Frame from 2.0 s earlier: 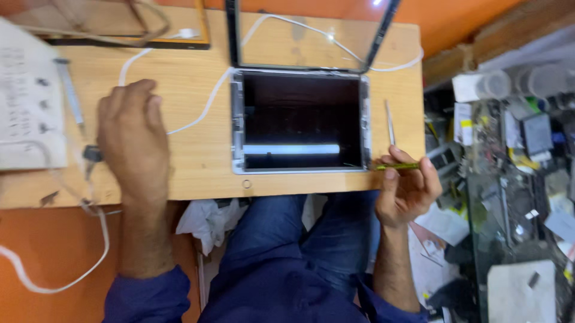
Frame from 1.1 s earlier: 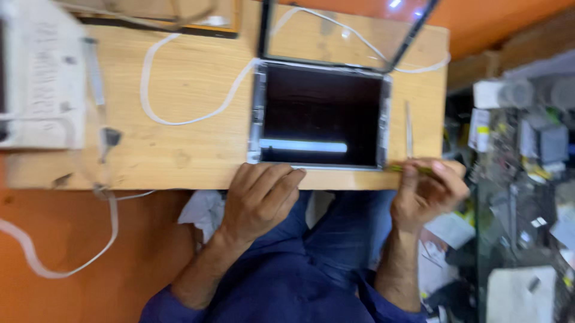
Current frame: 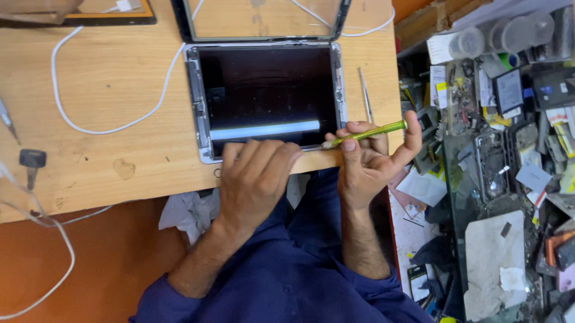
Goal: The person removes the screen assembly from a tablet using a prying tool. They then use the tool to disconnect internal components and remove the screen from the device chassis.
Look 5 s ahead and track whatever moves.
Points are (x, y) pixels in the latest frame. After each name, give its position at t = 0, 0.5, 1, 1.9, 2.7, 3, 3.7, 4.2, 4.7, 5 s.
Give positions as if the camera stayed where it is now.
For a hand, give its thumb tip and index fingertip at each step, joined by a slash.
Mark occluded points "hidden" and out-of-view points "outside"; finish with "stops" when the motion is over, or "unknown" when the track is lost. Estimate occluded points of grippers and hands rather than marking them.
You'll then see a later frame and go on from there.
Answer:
yellow-green screwdriver: (361, 135) (224, 151) (221, 147) (200, 161) (191, 160) (196, 158) (221, 147) (227, 145) (226, 147) (207, 158)
left hand: (300, 152)/(293, 146) (110, 104)/(103, 92) (103, 101)/(97, 93) (171, 153)/(163, 145) (196, 174)/(181, 151) (203, 171)/(187, 151) (204, 171)/(188, 147) (191, 167)/(187, 154) stops
right hand: (347, 137)/(406, 119) (224, 158)/(236, 135) (221, 155)/(232, 130) (206, 164)/(194, 157) (203, 161)/(190, 150) (208, 159)/(200, 147) (219, 149)/(230, 131) (227, 149)/(241, 128) (226, 151)/(239, 132) (219, 158)/(211, 149)

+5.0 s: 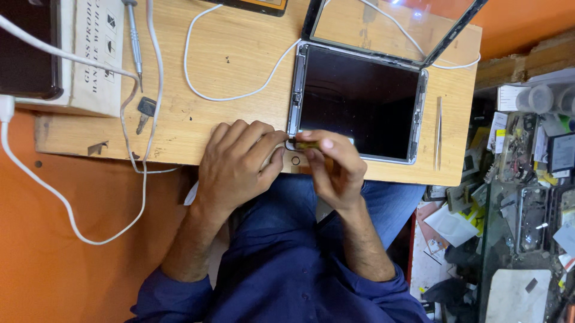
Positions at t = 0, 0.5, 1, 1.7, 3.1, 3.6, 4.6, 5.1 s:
yellow-green screwdriver: (306, 144) (313, 134) (348, 83) (332, 12) (323, 8) (325, 8) (326, 7) (346, 64)
left hand: (282, 150)/(284, 136) (281, 151)/(283, 135) (257, 104)/(252, 91) (252, 93)/(247, 75) (289, 149)/(277, 115) (288, 148)/(277, 115) (288, 143)/(275, 112) (294, 88)/(282, 84)
right hand: (308, 147)/(324, 138) (309, 139)/(340, 117) (337, 90)/(391, 68) (327, 24)/outside (321, 2)/outside (323, 6)/outside (322, 15)/outside (348, 64)/(387, 28)

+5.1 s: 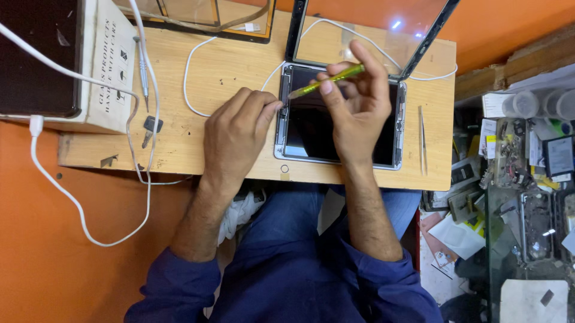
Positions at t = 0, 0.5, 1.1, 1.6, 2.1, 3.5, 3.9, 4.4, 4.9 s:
yellow-green screwdriver: (325, 83) (446, 153) (470, 197) (426, 173) (330, 150) (266, 115) (266, 118) (266, 122) (253, 123)
left hand: (281, 106)/(271, 103) (238, 79)/(231, 72) (228, 88)/(223, 85) (270, 154)/(281, 147) (265, 152)/(277, 148) (269, 155)/(273, 146) (271, 156)/(273, 146) (274, 160)/(273, 145) (283, 167)/(274, 146)
right hand: (327, 83)/(356, 51) (448, 151)/(495, 142) (485, 191)/(518, 179) (419, 178)/(425, 155) (331, 148)/(351, 123) (262, 119)/(248, 91) (261, 123)/(245, 97) (262, 129)/(250, 111) (244, 126)/(227, 109)

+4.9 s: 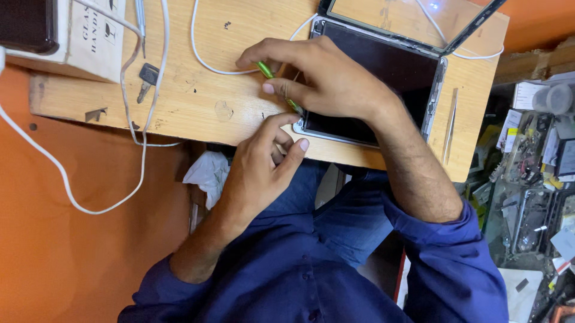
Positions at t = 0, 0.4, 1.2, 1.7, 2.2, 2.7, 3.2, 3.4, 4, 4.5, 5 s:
yellow-green screwdriver: (278, 86) (262, 82) (498, 173) outside outside (338, 258) (447, 89) hidden hidden hidden hidden
tablet LCD screen panel: (386, 76) (384, 74) (453, 100) (473, 113) (482, 115) (490, 137) (515, 123) (518, 127) stops
left hand: (304, 143)/(294, 116) (317, 142)/(298, 114) (450, 230)/(446, 149) (392, 69)/(396, 92) (527, 90)/(553, 63) outside outside outside outside outside outside
right hand: (266, 88)/(247, 63) (254, 94)/(232, 73) (434, 189)/(471, 167) (511, 174)/(555, 171) (516, 170)/outside (340, 257)/(346, 231) (420, 95)/(489, 79) (438, 77)/(508, 60) (425, 85)/(479, 74) (424, 86)/(479, 77) (435, 79)/(455, 61)

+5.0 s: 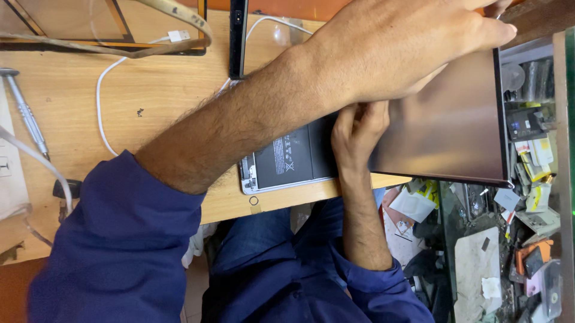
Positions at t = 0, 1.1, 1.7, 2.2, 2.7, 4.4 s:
yellow-green screwdriver: hidden hidden (434, 121) (421, 127) hidden hidden
tablet LCD screen panel: (442, 117) (449, 115) (450, 94) (443, 104) (437, 113) (443, 122)
left hand: (472, 45)/(500, 28) (442, 46)/(510, 15) (430, 59)/(501, 24) unknown
right hand: (353, 91)/(365, 72) (359, 90)/(383, 78) (435, 122)/(494, 141) (423, 133)/(477, 155) (359, 87)/(379, 73) (334, 96)/(351, 88)

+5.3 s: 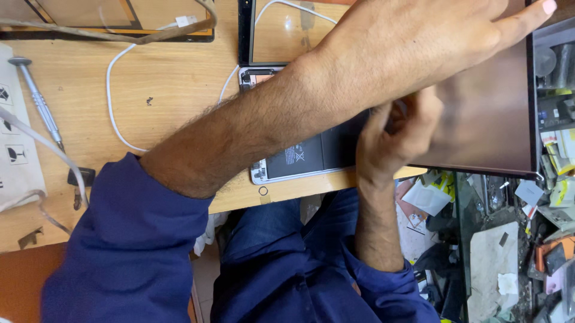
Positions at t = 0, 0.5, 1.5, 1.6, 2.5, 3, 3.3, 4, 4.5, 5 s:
yellow-green screwdriver: hidden (497, 132) hidden hidden hidden hidden hidden hidden hidden (419, 106)
tablet LCD screen panel: (476, 108) (474, 106) (468, 102) (466, 103) (466, 110) (464, 111) (464, 111) (465, 113) (470, 110) (490, 108)
right hand: (388, 91)/(417, 81) (498, 124)/outside (378, 81)/(418, 65) (367, 75)/(393, 58) (346, 73)/(375, 59) (343, 74)/(393, 50) (341, 77)/(393, 52) (346, 77)/(398, 51) (343, 77)/(378, 52) (388, 95)/(448, 93)

